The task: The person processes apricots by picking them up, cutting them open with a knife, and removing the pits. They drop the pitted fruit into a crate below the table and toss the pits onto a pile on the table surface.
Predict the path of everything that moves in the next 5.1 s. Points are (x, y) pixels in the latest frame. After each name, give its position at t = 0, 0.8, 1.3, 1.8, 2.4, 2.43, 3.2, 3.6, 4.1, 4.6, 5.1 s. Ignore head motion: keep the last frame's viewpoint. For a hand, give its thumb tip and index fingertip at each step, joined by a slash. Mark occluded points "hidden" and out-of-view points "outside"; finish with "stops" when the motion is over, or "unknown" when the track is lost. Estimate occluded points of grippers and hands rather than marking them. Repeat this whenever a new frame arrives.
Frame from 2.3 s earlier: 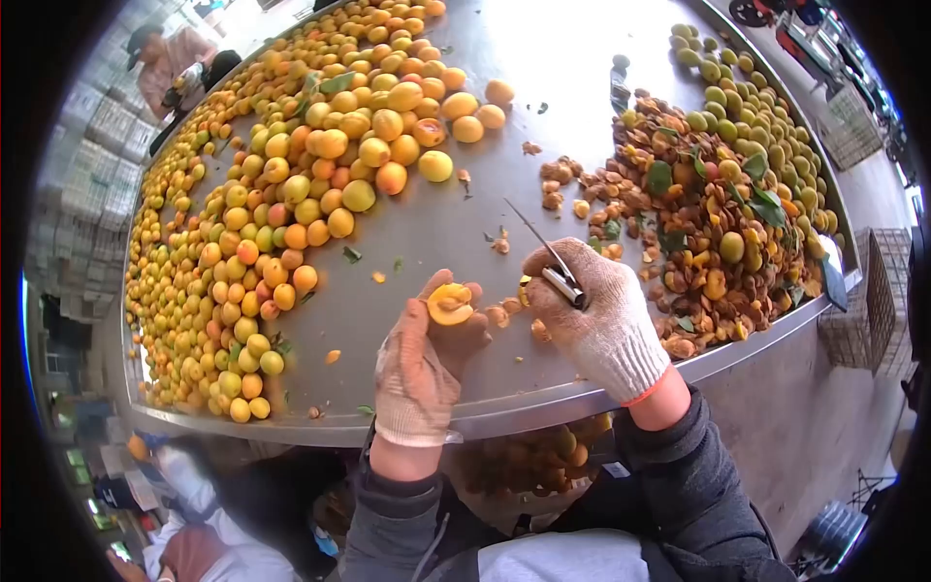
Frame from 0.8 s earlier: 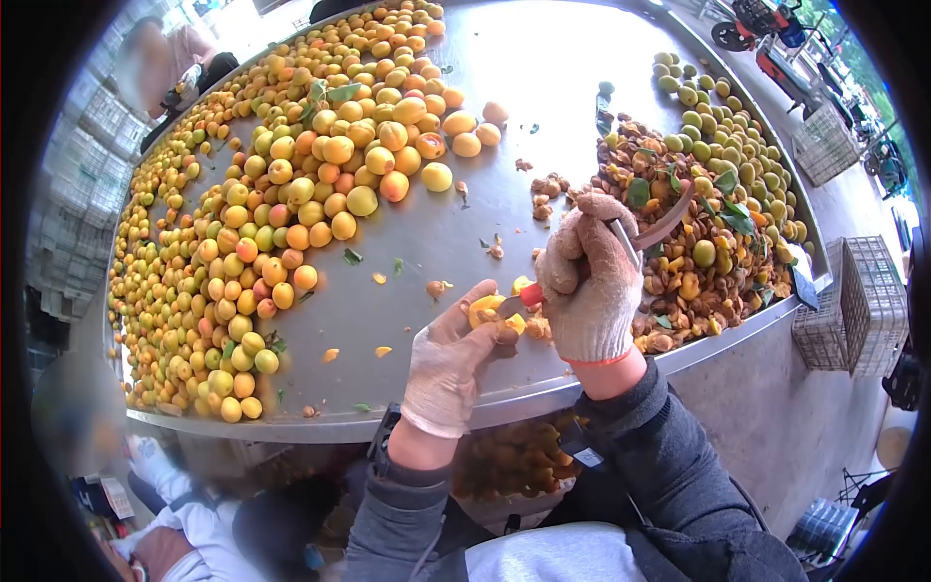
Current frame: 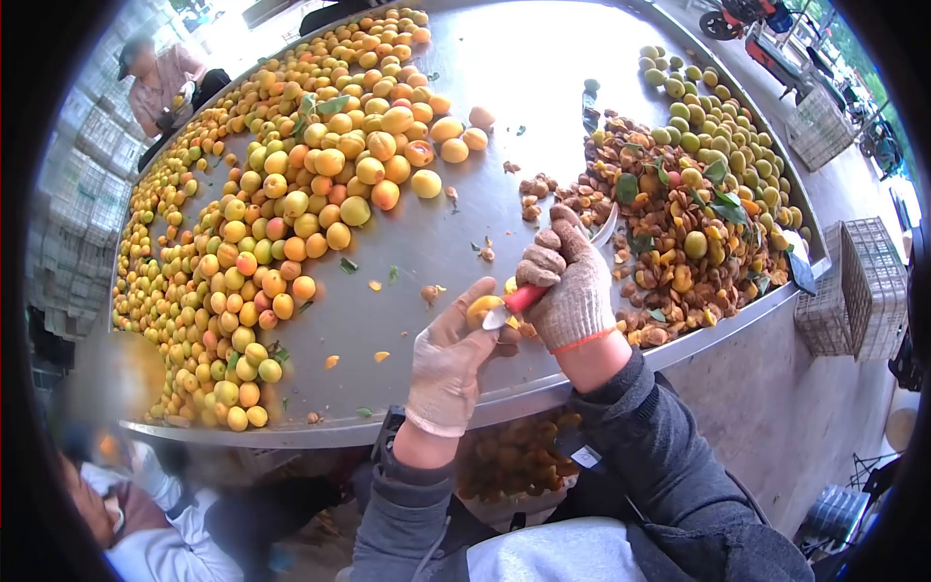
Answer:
red-handled curved knife: (560, 275) (506, 279) (481, 291) (509, 294) (533, 284) (535, 283) (574, 267) (598, 255) (579, 296) (515, 377) (477, 390)
apricot half: (484, 310) (474, 290) (457, 286) (438, 302) (432, 330) (428, 334) (504, 321) (488, 330) (463, 343) (454, 387) (433, 405)
left hand: (500, 331)/(492, 287) (473, 327)/(456, 272) (453, 290)/(455, 266) (442, 302)/(445, 279) (410, 297)/(429, 315) (401, 301)/(425, 313) (497, 321)/(490, 306) (499, 300)/(493, 300) (466, 347)/(457, 313) (455, 395)/(439, 363) (441, 405)/(427, 373)
right hand: (560, 218)/(557, 209) (480, 301)/(477, 280) (466, 302)/(456, 291) (508, 303)/(505, 300) (493, 329)/(489, 315) (489, 327)/(488, 316) (552, 266)/(549, 252) (572, 272)/(560, 254) (550, 320)/(543, 313) (489, 412)/(501, 395) (465, 412)/(466, 394)

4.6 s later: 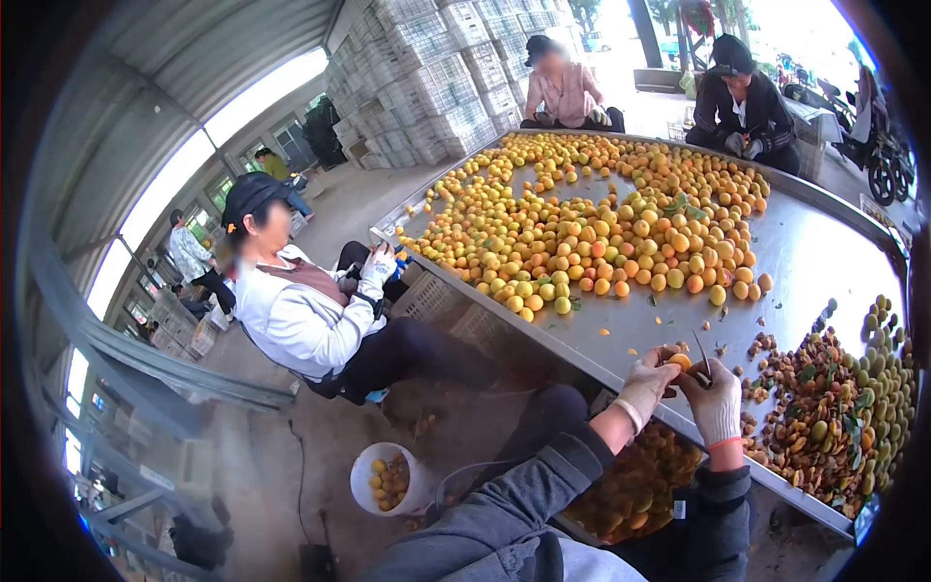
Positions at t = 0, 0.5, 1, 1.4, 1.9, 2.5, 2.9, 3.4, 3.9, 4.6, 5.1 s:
red-handled curved knife: (707, 372) (686, 371) (686, 372) (718, 361) (820, 385) (830, 400) (828, 399) (705, 355) (629, 315) (639, 330) (708, 339)
apricot half: (678, 362) (659, 367) (665, 370) hidden hidden hidden hidden hidden hidden hidden hidden
bunch of apricot pits and scraps: (712, 400) (712, 400) (712, 400) (712, 400) (712, 400) (790, 432) (774, 400) hidden hidden hidden hidden
bunch of whole apricots: (706, 258) (706, 258) (706, 258) (706, 258) (706, 258) (706, 258) (706, 258) (706, 258) (706, 258) (649, 308) (650, 309)
left hand: (678, 362)/(680, 349) (667, 364)/(668, 353) (671, 367)/(676, 358) (649, 393)/(652, 400) (680, 420)/(685, 399) (762, 475)/(787, 449) (774, 416)/(784, 399) (707, 348)/(711, 348) (623, 291)/(640, 301) (625, 298)/(640, 301) (673, 325)/(686, 324)
right hand: (684, 380)/(694, 378) (673, 375)/(679, 371) (677, 376)/(681, 377) (700, 363)/(707, 368) (806, 373)/(804, 369) (826, 392)/(827, 387) (814, 381)/(815, 377) (705, 361)/(711, 359) (783, 272)/(781, 275) (669, 284)/(674, 276) (704, 354)/(708, 340)

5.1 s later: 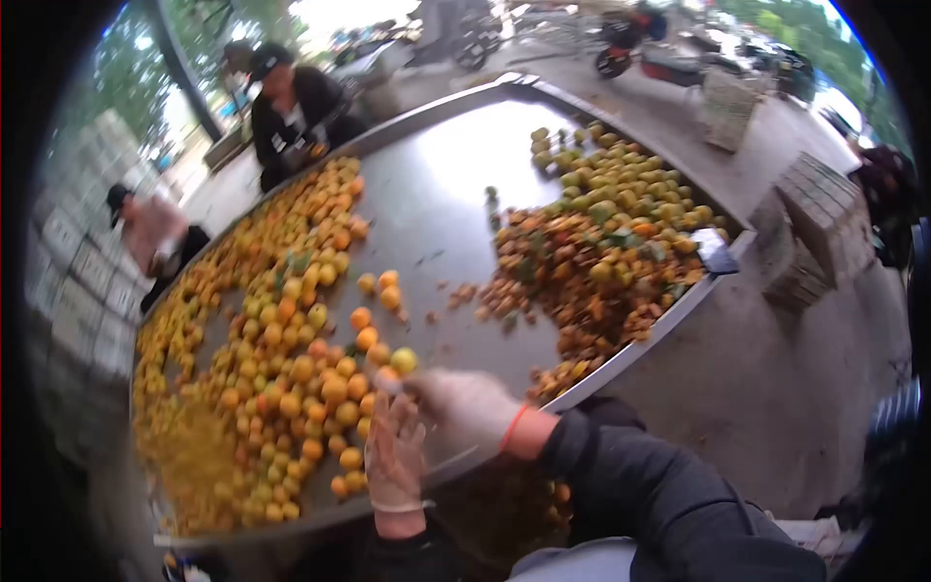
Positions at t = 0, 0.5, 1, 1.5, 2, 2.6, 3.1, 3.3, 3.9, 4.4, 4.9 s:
red-handled curved knife: (415, 390) (457, 334) (424, 387) (412, 414) hidden hidden (417, 409) (422, 410) (426, 411) (466, 358) (457, 375)
left hand: (374, 420)/(384, 395) (385, 417)/(364, 397) (376, 404)/(370, 377) (364, 411)/(365, 388) (413, 408)/(370, 380) (393, 417)/(368, 389) (413, 416)/(372, 380) (397, 412)/(378, 380) (399, 405)/(375, 378) (398, 403)/(359, 370) (355, 401)/(375, 379)
right hand: (428, 407)/(416, 388) (444, 346)/(446, 319) (418, 406)/(411, 401) (406, 427)/(393, 419) (416, 411)/(406, 410) (419, 399)/(405, 386) (398, 418)/(387, 412) (408, 419)/(393, 408) (416, 413)/(411, 408) (438, 393)/(428, 384) (445, 405)/(425, 407)

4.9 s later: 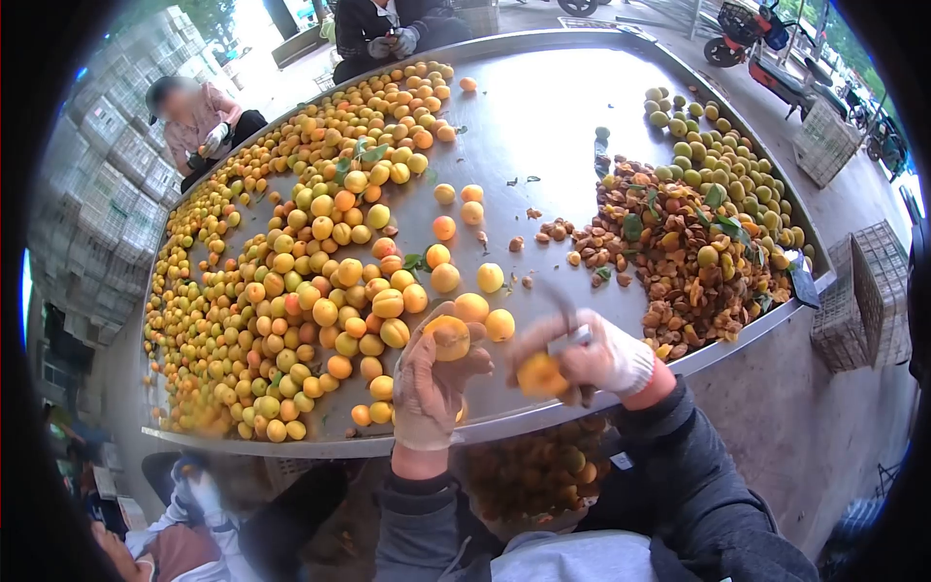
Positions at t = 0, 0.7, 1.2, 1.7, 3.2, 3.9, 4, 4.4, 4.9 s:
red-handled curved knife: (572, 332) (607, 298) (558, 296) (506, 322) (577, 283) (517, 333) (515, 335) (489, 356) (491, 357)
yellow-orange apricot: (447, 338) (510, 361) (499, 364) (464, 330) hidden hidden hidden hidden hidden
yellow-orange apricot: (499, 324) (499, 324) (499, 324) (499, 324) (507, 316) (458, 327) (442, 326) stops
left hand: (424, 333)/(450, 308) (481, 330)/(513, 336) (479, 327)/(509, 319) (446, 322)/(457, 304) (516, 328)/(500, 305) (453, 334)/(455, 293) (428, 332)/(438, 298) (412, 335)/(429, 305) (418, 336)/(434, 302)
right hand: (549, 366)/(517, 360) (555, 282)/(555, 262) (550, 251)/(544, 238) (476, 338)/(470, 317) (541, 288)/(541, 286) (495, 345)/(487, 334) (488, 346)/(480, 335) (475, 369)/(465, 356) (485, 361)/(471, 353)

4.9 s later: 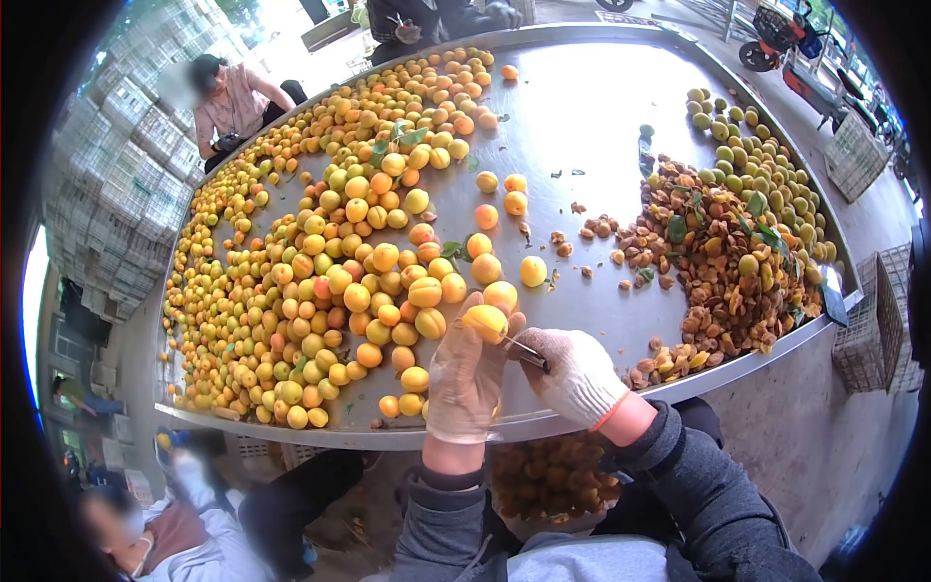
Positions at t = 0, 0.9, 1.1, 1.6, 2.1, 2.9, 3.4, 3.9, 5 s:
red-handled curved knife: (535, 355) (533, 356) (537, 355) (549, 356) (544, 348) (532, 344) (536, 335) (554, 352) (683, 298)
yellow-orange apricot: (484, 323) (510, 336) (508, 331) (524, 335) (525, 338) (521, 333) (529, 325) (524, 326) (543, 357)
left hand: (464, 330)/(480, 295) (529, 355)/(498, 304) (531, 346)/(494, 299) (549, 349)/(499, 298) (551, 352)/(514, 308) (556, 349)/(508, 305) (557, 340)/(514, 299) (520, 341)/(508, 303) (525, 338)/(556, 338)
right hand: (529, 360)/(515, 350) (521, 387)/(500, 374) (528, 363)/(517, 350) (527, 362)/(515, 345) (519, 369)/(508, 352) (507, 377)/(502, 365) (526, 351)/(528, 335) (549, 352)/(527, 315) (644, 276)/(639, 250)

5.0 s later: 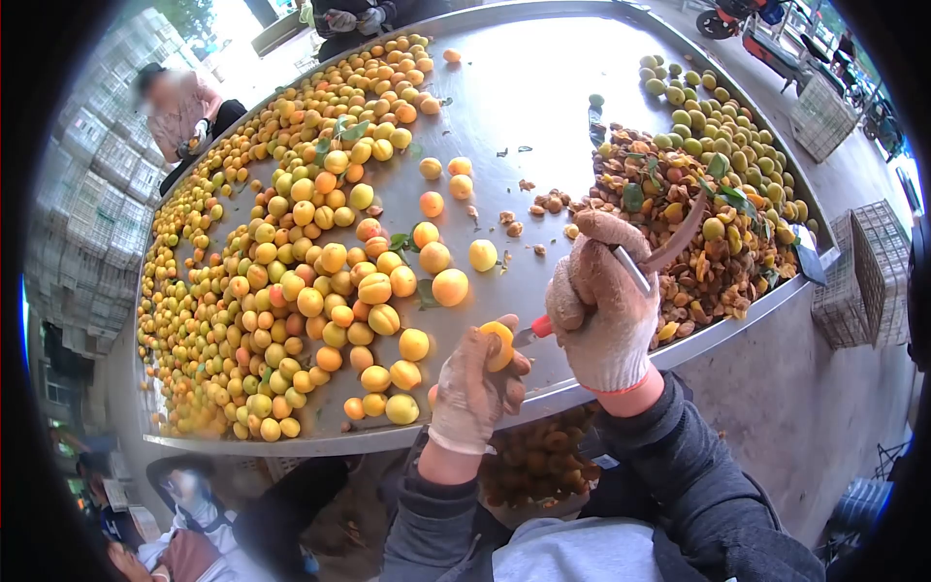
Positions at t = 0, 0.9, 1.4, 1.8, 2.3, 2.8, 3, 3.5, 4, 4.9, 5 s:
red-handled curved knife: (634, 271) (553, 288) (575, 251) (497, 364) (596, 266) (696, 258) (716, 249) (734, 247) (703, 266) (551, 360) (545, 373)
yellow-orange apricot: (495, 345) (499, 345) (466, 352) (459, 335) (542, 425) hidden hidden hidden hidden hidden hidden
left hand: (472, 327)/(508, 324) (490, 331)/(515, 336) (441, 347)/(463, 322) (475, 357)/(464, 327) (539, 420)/(538, 389) (599, 488)/(595, 474) (595, 470)/(599, 454) (514, 420)/(518, 407) (417, 446)/(410, 428) (469, 379)/(440, 329) (477, 378)/(434, 325)
right hand: (587, 250)/(579, 223) (552, 228)/(545, 208) (542, 254)/(538, 238) (493, 369)/(478, 345) (555, 284)/(552, 277) (666, 260)/(660, 248) (689, 247)/(686, 240) (716, 246)/(702, 236) (721, 215)/(710, 218) (529, 389)/(515, 384) (532, 399)/(517, 397)

